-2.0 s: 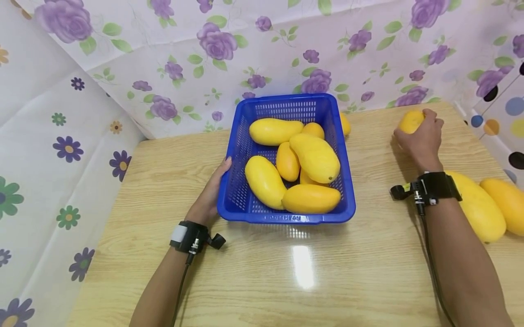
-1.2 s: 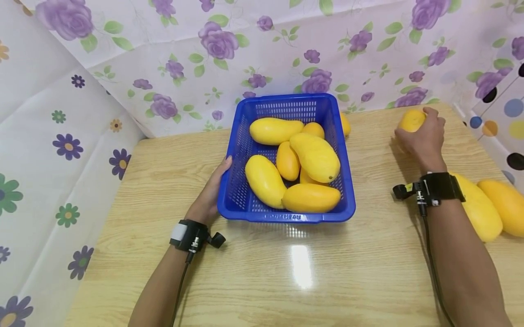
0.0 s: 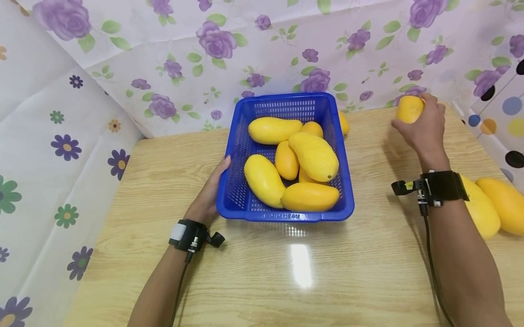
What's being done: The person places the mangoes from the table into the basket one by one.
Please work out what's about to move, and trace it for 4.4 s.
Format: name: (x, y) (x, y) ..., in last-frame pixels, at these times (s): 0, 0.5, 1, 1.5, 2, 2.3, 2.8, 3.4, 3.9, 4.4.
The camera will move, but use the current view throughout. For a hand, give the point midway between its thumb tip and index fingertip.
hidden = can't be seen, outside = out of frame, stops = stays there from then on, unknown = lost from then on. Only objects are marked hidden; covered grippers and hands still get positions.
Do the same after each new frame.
small orange-yellow mango: (410, 110) (407, 107) (401, 102) (391, 102) (380, 104) (375, 105) (368, 108) (357, 117) (347, 125) (331, 135)
right hand: (401, 107) (397, 103) (393, 98) (382, 97) (371, 99) (365, 101) (359, 104) (346, 112) (336, 120) (320, 131)

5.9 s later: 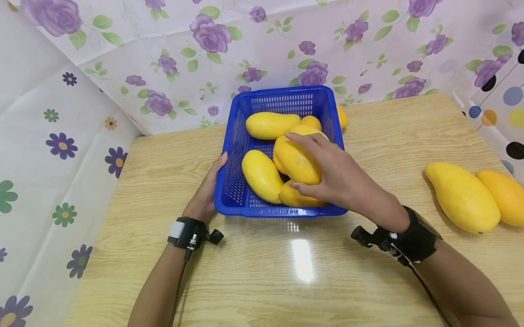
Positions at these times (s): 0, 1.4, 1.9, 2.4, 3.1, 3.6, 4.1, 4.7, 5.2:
small orange-yellow mango: (298, 160) (290, 165) (276, 167) stops
right hand: (285, 161) (281, 166) (286, 163) (291, 159) (296, 156) (297, 157) (299, 156) (306, 155) (308, 179)

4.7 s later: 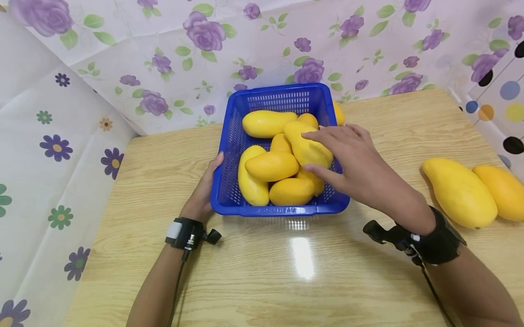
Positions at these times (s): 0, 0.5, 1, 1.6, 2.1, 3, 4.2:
right hand: (301, 154) (304, 178) (308, 182) (328, 170) (354, 167) (410, 173) (428, 178)

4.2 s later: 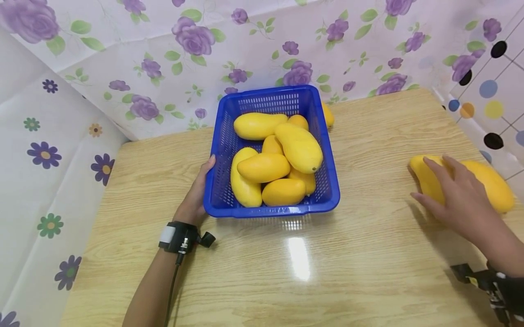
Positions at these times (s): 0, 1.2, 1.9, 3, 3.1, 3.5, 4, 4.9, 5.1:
large long yellow mango: (438, 185) (431, 187) (426, 187) (419, 172) (418, 171) (410, 167) (403, 164) (369, 159) (358, 157)
right hand: (413, 175) (416, 178) (417, 178) (411, 166) (409, 165) (403, 161) (398, 159) (369, 155) (362, 154)

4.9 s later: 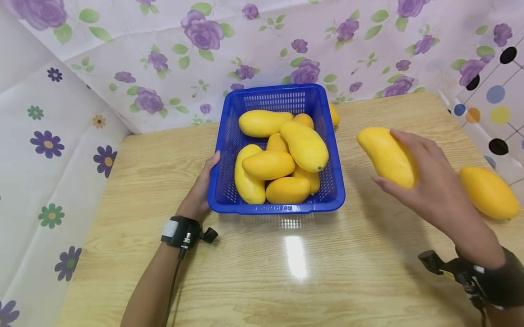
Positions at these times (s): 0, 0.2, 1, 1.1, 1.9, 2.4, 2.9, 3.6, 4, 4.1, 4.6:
large long yellow mango: (390, 158) (382, 156) (349, 153) (344, 154) (319, 158) (291, 164) (270, 177) (255, 182) (249, 184) stops
right hand: (377, 156) (370, 155) (338, 155) (333, 156) (311, 158) (284, 166) (262, 178) (249, 184) (242, 186) stops

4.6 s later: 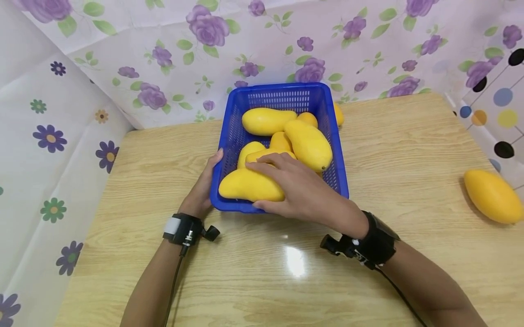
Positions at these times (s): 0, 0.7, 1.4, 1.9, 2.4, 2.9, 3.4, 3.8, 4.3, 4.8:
right hand: (249, 184) (256, 180) (276, 167) (309, 151) (317, 147) (336, 147) (379, 157) (421, 165) (459, 175) (480, 185)

